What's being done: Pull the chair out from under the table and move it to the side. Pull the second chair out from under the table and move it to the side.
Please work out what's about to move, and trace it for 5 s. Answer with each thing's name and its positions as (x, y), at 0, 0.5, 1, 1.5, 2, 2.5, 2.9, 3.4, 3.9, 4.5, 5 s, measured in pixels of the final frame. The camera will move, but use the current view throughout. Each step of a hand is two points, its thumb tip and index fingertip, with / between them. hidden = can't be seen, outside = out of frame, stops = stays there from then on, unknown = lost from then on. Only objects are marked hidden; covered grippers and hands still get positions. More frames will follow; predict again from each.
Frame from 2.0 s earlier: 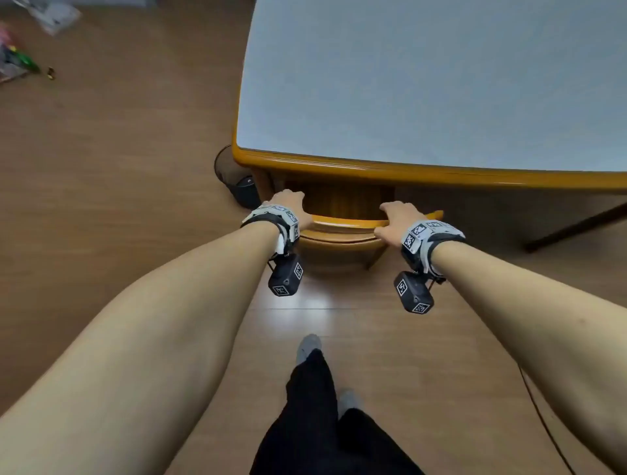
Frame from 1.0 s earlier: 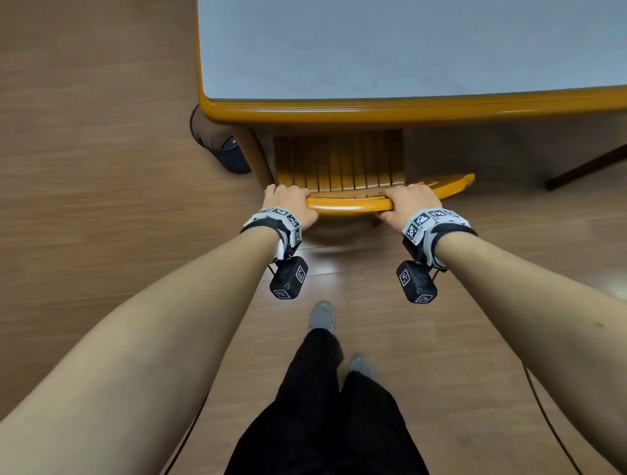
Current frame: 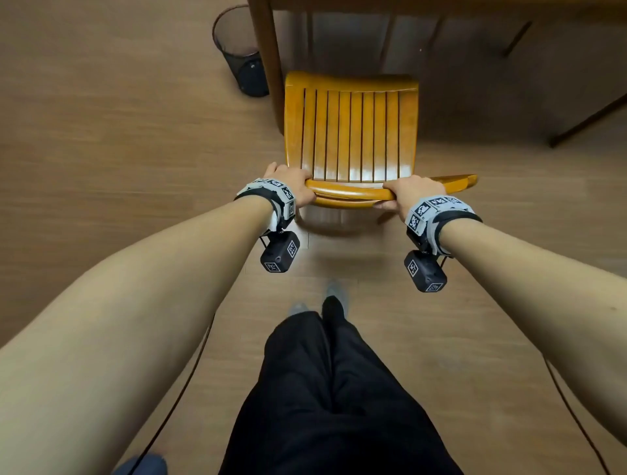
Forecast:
yellow wooden slatted chair: (351, 162) (351, 194) (351, 239) (347, 269) (348, 277) (348, 275) (352, 277) (352, 277) (352, 277) hidden hidden
left hand: (308, 195)/(307, 194) (305, 305)/(302, 302) (306, 396)/(302, 379) (314, 469)/(309, 446) (310, 466)/(305, 452) (300, 465)/(298, 451) (218, 472)/(213, 410) outside outside outside outside
right hand: (375, 201)/(393, 199) (367, 317)/(384, 312) (367, 407)/(386, 390) outside/(398, 460) (383, 472)/(398, 462) (380, 468)/(389, 436) (321, 461)/(326, 418) (116, 214)/(153, 193) outside outside outside

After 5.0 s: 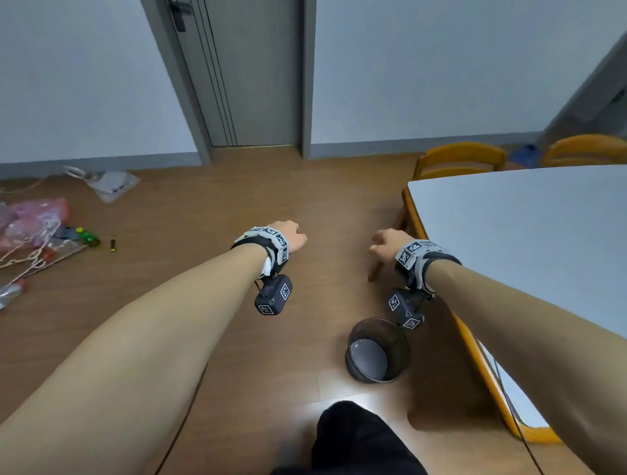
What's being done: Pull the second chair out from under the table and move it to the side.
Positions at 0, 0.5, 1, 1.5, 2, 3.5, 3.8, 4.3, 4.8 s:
yellow wooden slatted chair: (458, 165) (458, 165) (458, 165) (458, 165) (458, 165) (454, 176) (442, 168) (406, 154) (364, 150)
left hand: (301, 236)/(294, 239) (332, 139)/(327, 144) (362, 101)/(359, 106) (429, 101)/(430, 107) (469, 115)/(475, 122) (454, 145)/(461, 152) (431, 134)/(439, 141) (380, 121)/(390, 126) (334, 117)/(343, 120)
right hand: (369, 248)/(374, 238) (375, 154)/(381, 156) (396, 118)/(403, 123) (439, 125)/(446, 134) (461, 134)/(465, 144) (440, 145)/(438, 150) (421, 138)/(421, 143) (375, 127)/(378, 133) (329, 123)/(332, 127)

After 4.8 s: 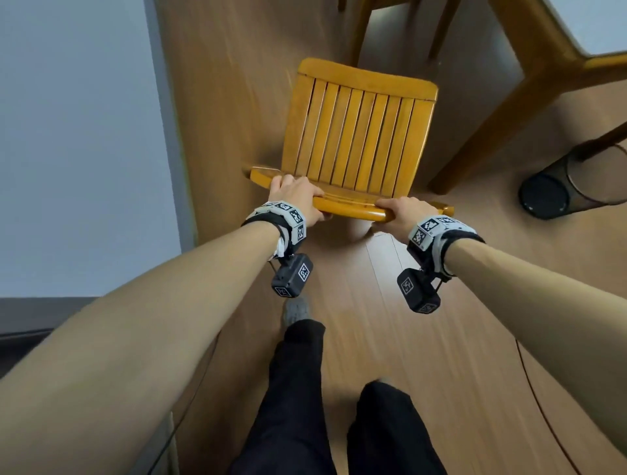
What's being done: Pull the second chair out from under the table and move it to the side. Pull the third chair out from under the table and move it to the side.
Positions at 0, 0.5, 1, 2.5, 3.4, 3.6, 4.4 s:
yellow wooden slatted chair: (351, 162) (365, 252) (388, 322) (386, 313) (383, 318) (383, 318) hidden
left hand: (330, 214)/(324, 192) (380, 368)/(363, 335) outside/(404, 450) outside/(438, 457) (569, 121)/(524, 101) (512, 30)/(475, 23) outside
right hand: (374, 223)/(376, 216) (433, 359)/(432, 350) (484, 474)/(482, 464) outside/(544, 439) outside/(615, 91) (593, 31)/(566, 20) outside

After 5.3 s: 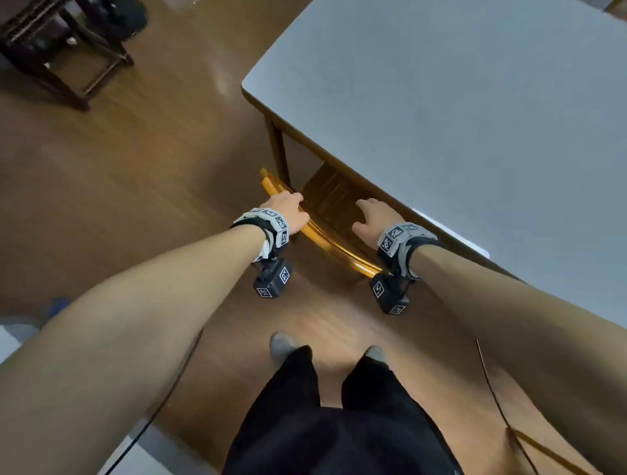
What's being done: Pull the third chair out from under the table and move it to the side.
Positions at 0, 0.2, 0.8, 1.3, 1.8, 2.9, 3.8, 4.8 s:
yellow wooden slatted chair: (328, 215) (338, 222) (349, 229) (350, 235) (335, 264) (222, 264) (139, 210) (112, 172)
left hand: (304, 213)/(300, 196) (303, 222)/(303, 206) (288, 216)/(302, 209) (273, 231)/(281, 227) (222, 237)/(229, 236) (115, 169)/(135, 178) (84, 110)/(98, 123) (80, 86)/(86, 97)
right hand: (357, 223)/(360, 200) (357, 248)/(362, 226) (341, 267)/(345, 266) (315, 282)/(321, 280) (243, 301)/(248, 304) (78, 224)/(83, 231) (26, 136)/(36, 151) (32, 106)/(32, 111)

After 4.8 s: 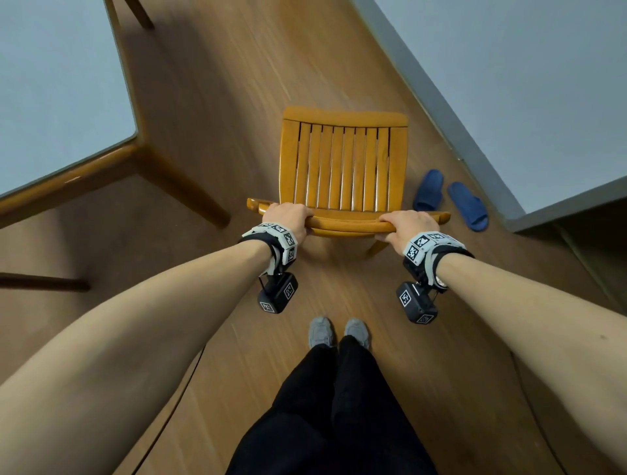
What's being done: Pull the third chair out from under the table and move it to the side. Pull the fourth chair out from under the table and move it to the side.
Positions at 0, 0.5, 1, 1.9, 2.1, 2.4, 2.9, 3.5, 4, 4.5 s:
yellow wooden slatted chair: (342, 188) (344, 160) (348, 133) (381, 112) (388, 108) (406, 100) (411, 106) (402, 116) (421, 110) (421, 110)
left hand: (310, 224)/(312, 217) (310, 139)/(316, 136) (320, 13)/(321, 13) outside outside outside outside outside outside outside
right hand: (377, 232)/(381, 232) (385, 146)/(395, 149) (396, 20)/(413, 25) outside outside outside outside (377, 29)/(377, 31) outside outside

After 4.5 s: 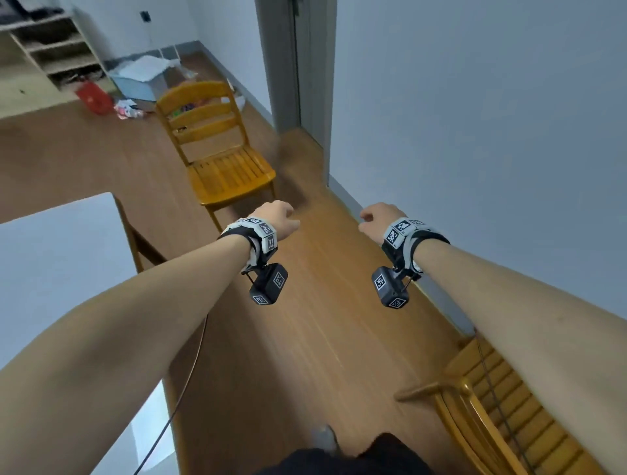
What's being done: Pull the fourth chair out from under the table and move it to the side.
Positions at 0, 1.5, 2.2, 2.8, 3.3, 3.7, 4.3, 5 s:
left hand: (298, 220)/(291, 208) (76, 95)/(74, 99) (79, 47)/(78, 52) (143, 36)/(150, 40) (187, 51)/(198, 57) (204, 70)/(213, 77) (199, 84)/(202, 90) (197, 90)/(204, 97)
right hand: (364, 226)/(360, 216) (133, 88)/(135, 88) (127, 56)/(128, 58) (169, 53)/(176, 57) (188, 74)/(195, 80) (179, 87)/(186, 95) (166, 91)/(171, 97) (174, 101)/(177, 105)

